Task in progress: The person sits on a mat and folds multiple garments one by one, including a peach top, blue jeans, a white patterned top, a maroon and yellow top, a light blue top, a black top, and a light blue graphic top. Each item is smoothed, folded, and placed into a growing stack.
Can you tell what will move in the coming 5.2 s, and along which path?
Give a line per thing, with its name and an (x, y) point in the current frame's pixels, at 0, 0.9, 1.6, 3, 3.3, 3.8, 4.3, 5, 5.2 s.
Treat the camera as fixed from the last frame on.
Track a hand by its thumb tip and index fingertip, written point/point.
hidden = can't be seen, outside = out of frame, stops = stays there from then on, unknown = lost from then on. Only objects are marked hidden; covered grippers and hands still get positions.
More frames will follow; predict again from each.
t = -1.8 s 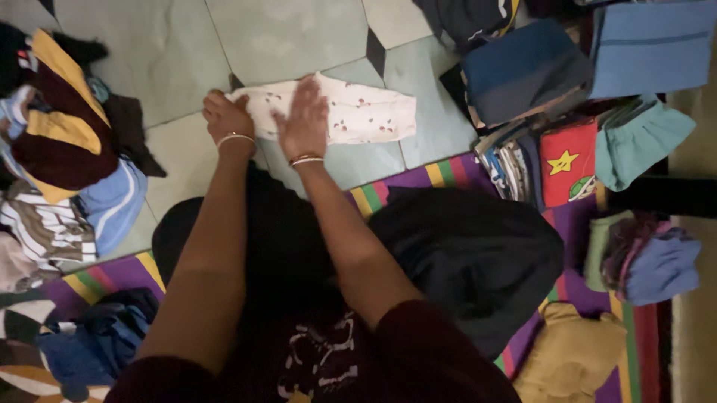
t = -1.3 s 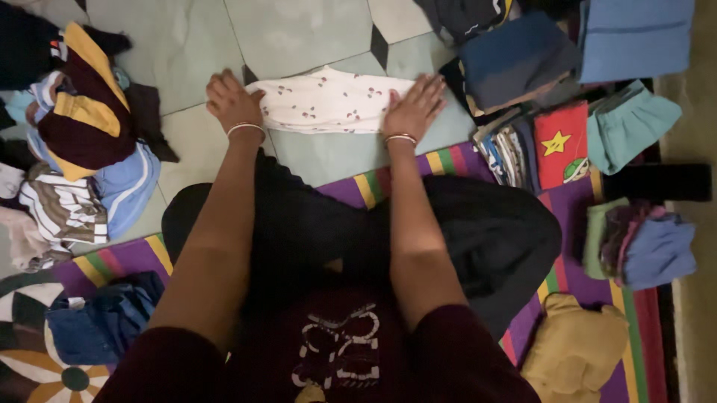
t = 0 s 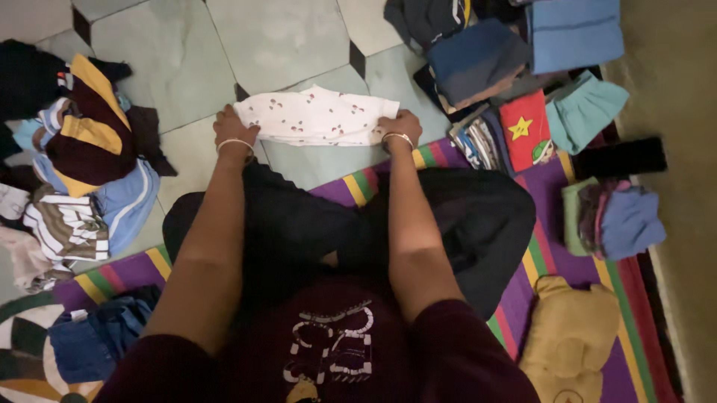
white patterned baby pants: (317, 118) (304, 119) (339, 102) (325, 137) (324, 142) (422, 42) (476, 41) (496, 43) (475, 43)
left hand: (258, 130)/(230, 111) (272, 124)/(258, 120) (342, 117)/(341, 94) (315, 137)/(285, 122) (315, 140)/(317, 131) (313, 124)/(304, 119) (321, 140)/(307, 126) (324, 142)/(314, 122) (325, 145)/(314, 127)
right hand: (383, 120)/(395, 115) (350, 120)/(344, 110) (363, 114)/(365, 108) (342, 128)/(352, 122) (341, 122)/(344, 114) (442, 15)/(455, 8) (481, 12)/outside (411, 62)/(445, 3) (377, 82)/(397, 24)

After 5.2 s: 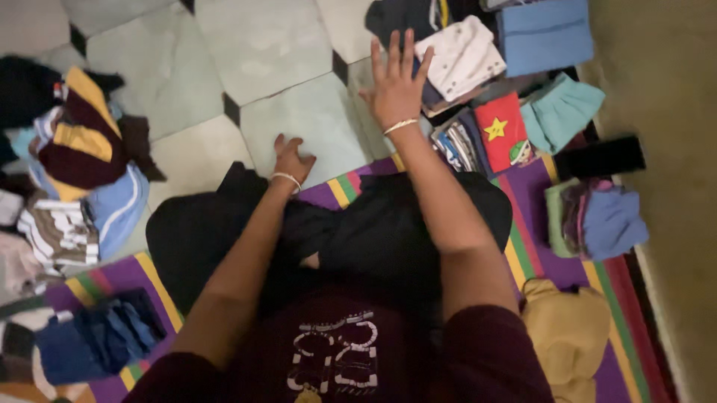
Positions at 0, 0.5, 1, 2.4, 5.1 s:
maroon and yellow pants: (81, 134) (81, 134) (86, 147) (291, 132) outside
left hand: (312, 157)/(301, 139) (211, 142)/(200, 129) (65, 163)/(42, 154) (277, 109)/(279, 101) outside
right hand: (360, 94)/(377, 38) (306, 146)/(308, 96) (310, 153)/(303, 116) (296, 119)/(302, 96) (344, 89)/(345, 72)

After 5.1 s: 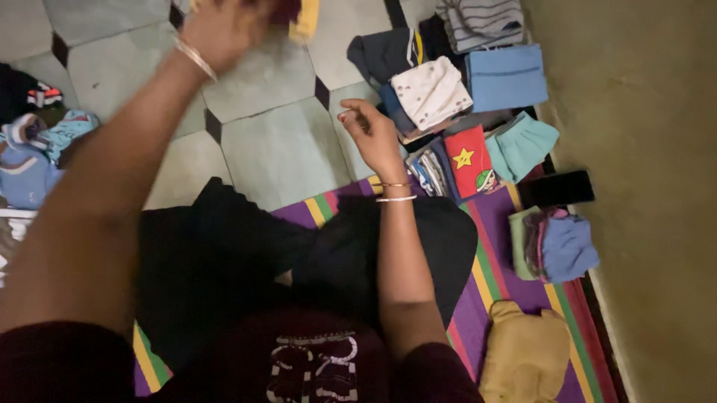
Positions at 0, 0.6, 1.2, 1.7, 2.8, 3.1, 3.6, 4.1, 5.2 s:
maroon and yellow pants: (286, 13) (229, 123) (237, 130) (258, 153) (248, 149) (257, 166) (268, 176) (273, 166) (269, 180)
left hand: (250, 32)/(269, 21) (172, 158)/(177, 150) (214, 189)/(187, 135) (203, 194)/(195, 139) (172, 129)/(179, 125) (169, 161)/(178, 155) (192, 174)/(170, 168) (186, 186)/(170, 177) (198, 171)/(174, 169)
right hand: (344, 120)/(345, 106) (276, 149)/(275, 137) (242, 105)/(242, 76) (277, 157)/(304, 130) (347, 119)/(347, 116) (343, 175)/(343, 172) (345, 178)/(364, 173) (355, 152)/(361, 150) (344, 167)/(357, 158)

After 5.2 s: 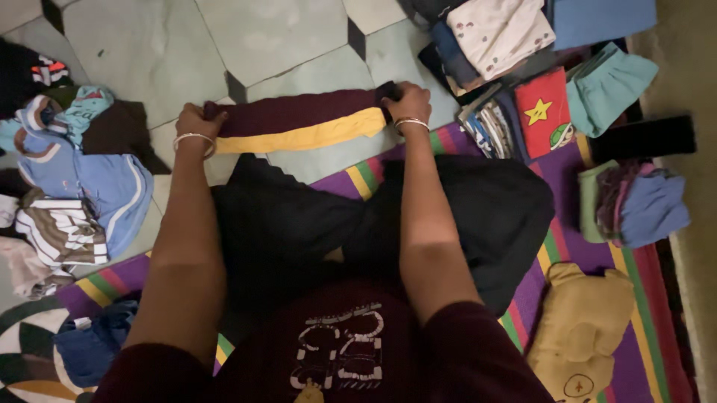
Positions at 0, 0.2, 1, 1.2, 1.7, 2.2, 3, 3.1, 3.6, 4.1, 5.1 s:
maroon and yellow pants: (300, 121) (294, 107) (313, 91) (294, 96) (301, 87) (319, 85) (317, 84) (317, 85) (318, 80) (324, 83) outside
left hand: (226, 115)/(202, 114) (207, 93)/(185, 91) (239, 85)/(231, 98) (237, 87)/(234, 95) (260, 69)/(236, 50) (337, 96)/(332, 73) (343, 102)/(324, 85) (340, 94)/(325, 84) (351, 78)/(345, 63) (358, 102)/(345, 65) (344, 135)/(298, 98)
right hand: (383, 102)/(399, 90) (383, 90)/(397, 84) (406, 71)/(417, 59) (354, 86)/(358, 69) (359, 87)/(356, 88) (354, 83)/(364, 86) (359, 80)/(357, 82) (358, 79)/(358, 81) (361, 68)/(359, 84) (347, 93)/(365, 82) outside

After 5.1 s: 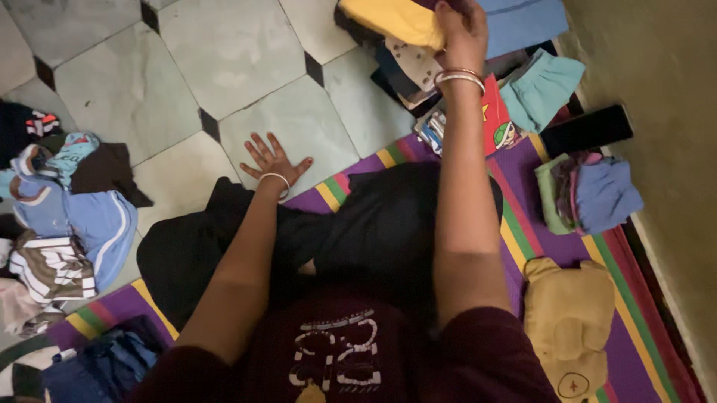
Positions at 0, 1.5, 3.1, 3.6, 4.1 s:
maroon and yellow pants: (398, 17) (429, 5) stops
light blue graphic tank top: (81, 224) (81, 224) (104, 192) hidden hidden
left hand: (314, 161)/(267, 132) (243, 151)/(205, 124) (67, 149)/(71, 162) unknown
right hand: (443, 15)/(452, 3) (307, 119)/(290, 79) (305, 142)/(291, 117) (308, 141)/(296, 118) (162, 69)/(150, 54)

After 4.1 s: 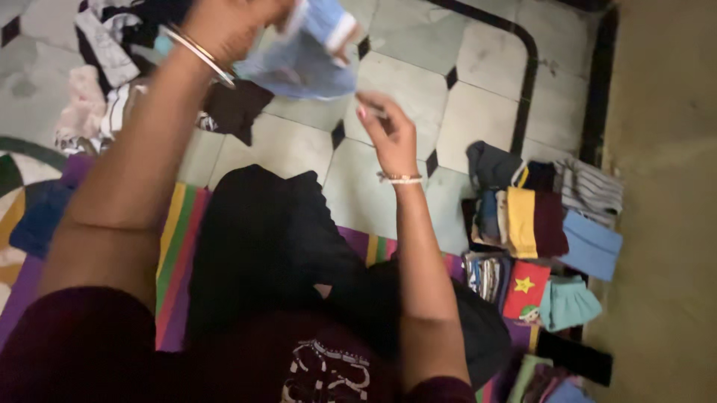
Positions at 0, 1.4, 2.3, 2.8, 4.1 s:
light blue graphic tank top: hidden (431, 153) (464, 115) (405, 155) (399, 145)
right hand: (364, 119)/(365, 104) (476, 94)/(476, 93) (509, 136)/(524, 118) (473, 119)/(485, 119) (420, 207)/(423, 204)

